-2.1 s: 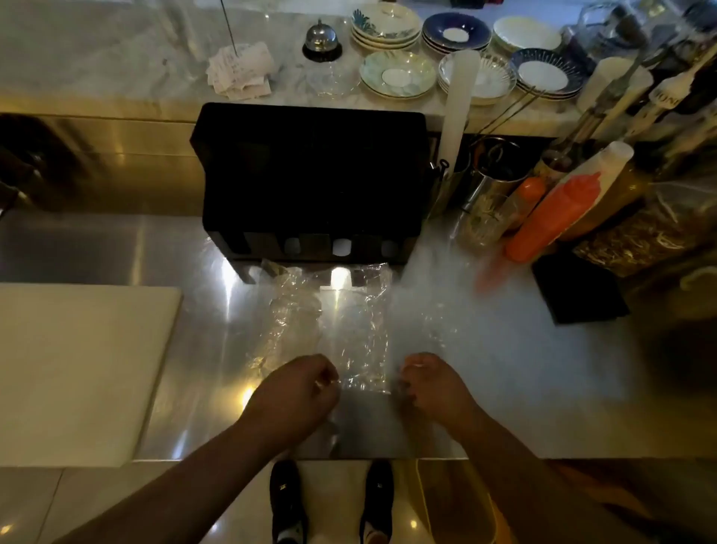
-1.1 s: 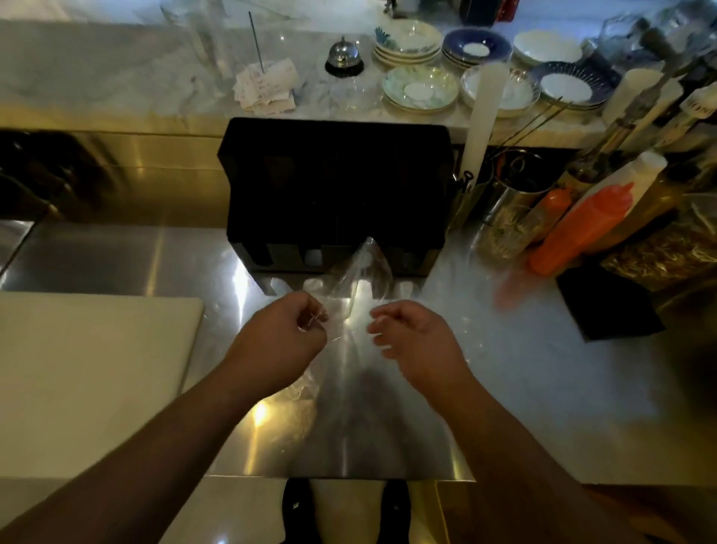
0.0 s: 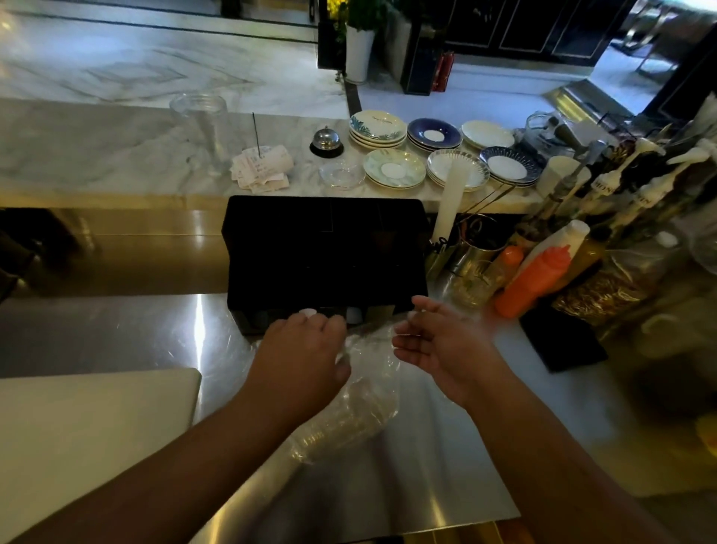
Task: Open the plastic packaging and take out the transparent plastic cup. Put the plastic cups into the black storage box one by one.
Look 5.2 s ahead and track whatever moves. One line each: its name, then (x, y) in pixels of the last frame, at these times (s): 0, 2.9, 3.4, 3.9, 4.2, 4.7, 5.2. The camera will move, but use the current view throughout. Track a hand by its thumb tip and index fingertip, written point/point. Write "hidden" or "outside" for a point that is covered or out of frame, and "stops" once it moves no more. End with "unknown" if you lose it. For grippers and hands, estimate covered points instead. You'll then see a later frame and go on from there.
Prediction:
clear plastic bag: (353, 393) (358, 359) (355, 377) (363, 360) (335, 353) (356, 382) (391, 397)
stack of clear plastic cups: (342, 421) hidden (346, 405) (347, 387) (358, 360) (489, 284) (416, 305)
left hand: (348, 352)/(337, 336) (350, 319)/(344, 305) (291, 359)/(302, 371) (341, 378)/(358, 387) (333, 389)/(347, 390) (304, 382)/(308, 394) (373, 356)/(335, 320)

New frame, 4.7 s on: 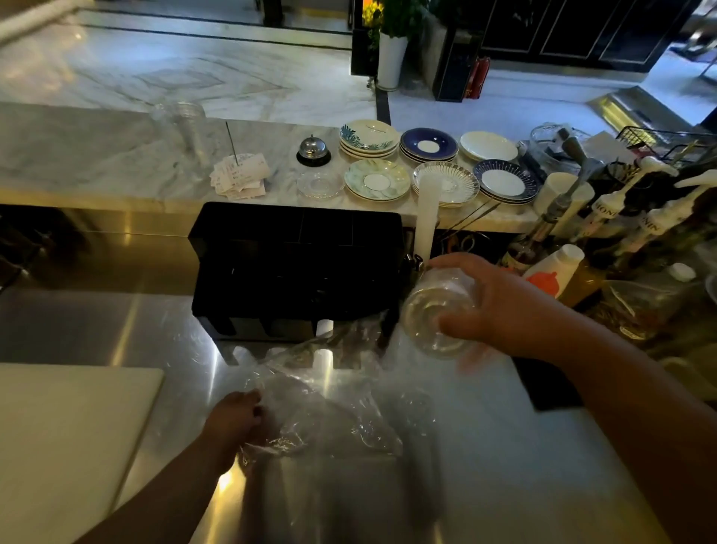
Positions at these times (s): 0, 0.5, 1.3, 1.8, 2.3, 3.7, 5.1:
clear plastic bag: (319, 398) (347, 395) stops
stack of clear plastic cups: (440, 312) (373, 325) (214, 313) (227, 320) (216, 321) (209, 308) (108, 309)
short stack of clear plastic cups: hidden hidden hidden hidden (255, 321) (257, 313) (218, 293)
left hand: (256, 394)/(262, 407) (310, 378)/(280, 336) (204, 342)/(202, 280) (229, 349)/(220, 294) (229, 347)/(216, 283) (220, 330)/(209, 283) (129, 323)/(124, 288)
right hand: (435, 326)/(432, 260) (368, 324)/(360, 306) (243, 299)/(231, 309) (256, 287)/(246, 292) (230, 308)/(241, 294) (236, 303)/(245, 288) (214, 324)/(213, 271)

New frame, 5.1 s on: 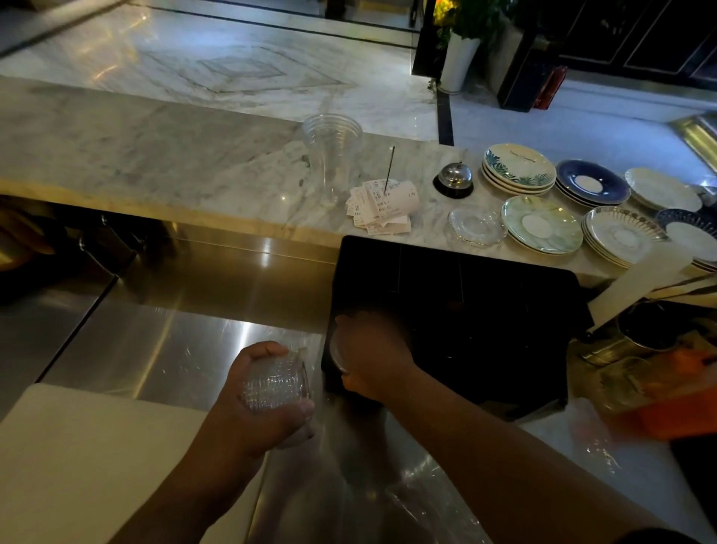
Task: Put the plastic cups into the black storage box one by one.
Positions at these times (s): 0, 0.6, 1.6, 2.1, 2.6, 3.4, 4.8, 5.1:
stack of clear plastic cups: (276, 390) (281, 391) (344, 389) (393, 396) (395, 407) (365, 388) (394, 395) (382, 395)
left hand: (307, 418)/(285, 356) (312, 418)/(289, 358) (386, 429)/(354, 355) (413, 445)/(390, 357) (426, 466)/(397, 368) (396, 418)/(373, 349) (423, 448)/(397, 355) (414, 437)/(387, 356)
right hand: (345, 383)/(345, 317) (340, 376)/(345, 314) (371, 377)/(360, 357) (406, 395)/(390, 369) (403, 391)/(386, 370) (428, 378)/(417, 364) (398, 391)/(387, 361) (399, 391)/(384, 363)

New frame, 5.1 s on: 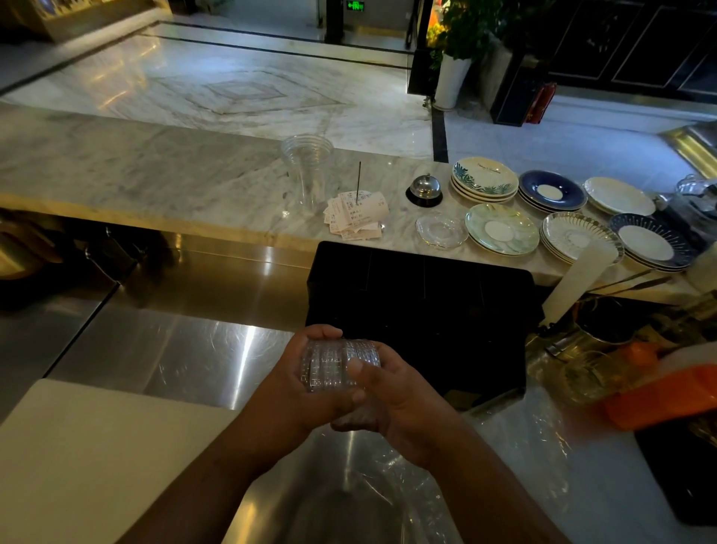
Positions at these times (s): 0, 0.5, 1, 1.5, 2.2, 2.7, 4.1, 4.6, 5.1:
stack of clear plastic cups: (334, 370) (319, 365) (289, 357) (259, 348) (242, 350) (246, 353) (349, 355) (333, 365) (340, 376)
short stack of clear plastic cups: (363, 368) (352, 365) (340, 361) (349, 331) (323, 345) (325, 349) hidden hidden hidden
left hand: (357, 403)/(340, 338) (344, 396)/(329, 335) (321, 378)/(308, 327) (288, 367)/(277, 324) (271, 371)/(264, 327) (277, 373)/(268, 329) (316, 330)/(330, 323) (316, 336)/(315, 333) (326, 349)/(330, 352)
right hand: (346, 365)/(341, 346) (333, 359)/(330, 344) (331, 356)/(320, 337) (325, 346)/(344, 304) (319, 371)/(328, 326) (322, 363)/(330, 329) (359, 359)/(352, 342) (358, 355)/(342, 349) (330, 389)/(341, 322)

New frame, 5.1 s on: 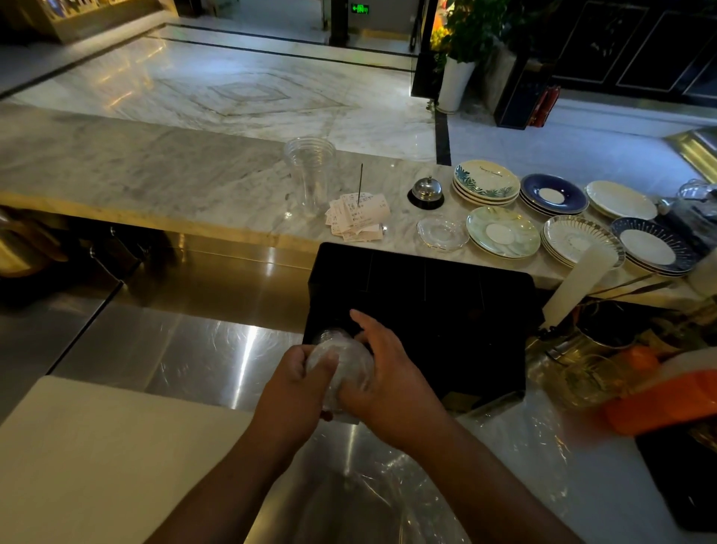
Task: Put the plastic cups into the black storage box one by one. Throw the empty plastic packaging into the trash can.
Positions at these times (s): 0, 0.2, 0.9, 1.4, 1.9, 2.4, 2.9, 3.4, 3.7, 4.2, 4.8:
clear plastic bag: (476, 471) (476, 471) (476, 471) (476, 471) (476, 471) (476, 471) (476, 471) (476, 471) (476, 471) (409, 496) (392, 498)
stack of clear plastic cups: (339, 376) (331, 376) (332, 347) (327, 341) (325, 347) stops
left hand: (326, 349)/(330, 352) (323, 351)/(325, 359) (328, 461)/(316, 431) (340, 515)/(319, 465) (336, 506)/(320, 447) stops
right hand: (329, 389)/(341, 322) (312, 415)/(312, 350) (328, 374)/(333, 311) (322, 370)/(327, 314) (319, 374)/(328, 321) (323, 377)/(335, 338) (319, 391)/(329, 340) (454, 467)/(472, 417) (463, 525)/(501, 470) (484, 518)/(500, 474) (520, 502)/(557, 460)

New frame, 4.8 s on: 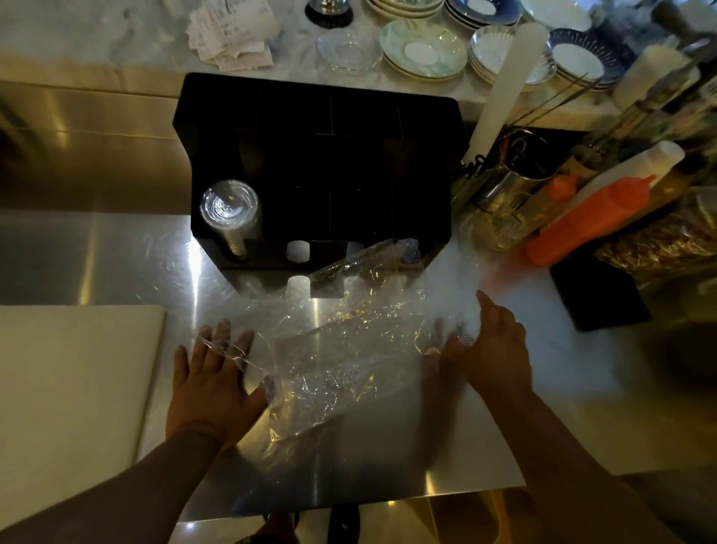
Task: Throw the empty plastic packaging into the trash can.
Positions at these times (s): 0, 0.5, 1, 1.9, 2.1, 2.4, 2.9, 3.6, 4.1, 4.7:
clear plastic bag: (342, 348) (342, 348) (342, 348) (342, 348) (342, 348) (342, 348) (342, 348) (345, 340) (346, 326) (411, 226)
single clear plastic cup: (459, 322) (285, 243) (213, 203) (226, 214) (225, 208) (222, 202) (230, 203) stops
left hand: (268, 375)/(244, 329) (273, 379)/(247, 334) (271, 382)/(250, 335) (273, 380)/(249, 335) (272, 382)/(248, 334) (272, 380)/(246, 333) (245, 361)/(239, 329) (318, 296)/(300, 258) (309, 309)/(310, 291) (339, 243)/(348, 259)
right hand: (446, 333)/(480, 290) (283, 278)/(297, 213) (222, 236)/(223, 190) (219, 238)/(224, 214) (216, 236)/(223, 206) (220, 235)/(216, 195) (310, 296)/(325, 242) (391, 383)/(383, 410) (359, 382)/(355, 384) (497, 383)/(476, 371)

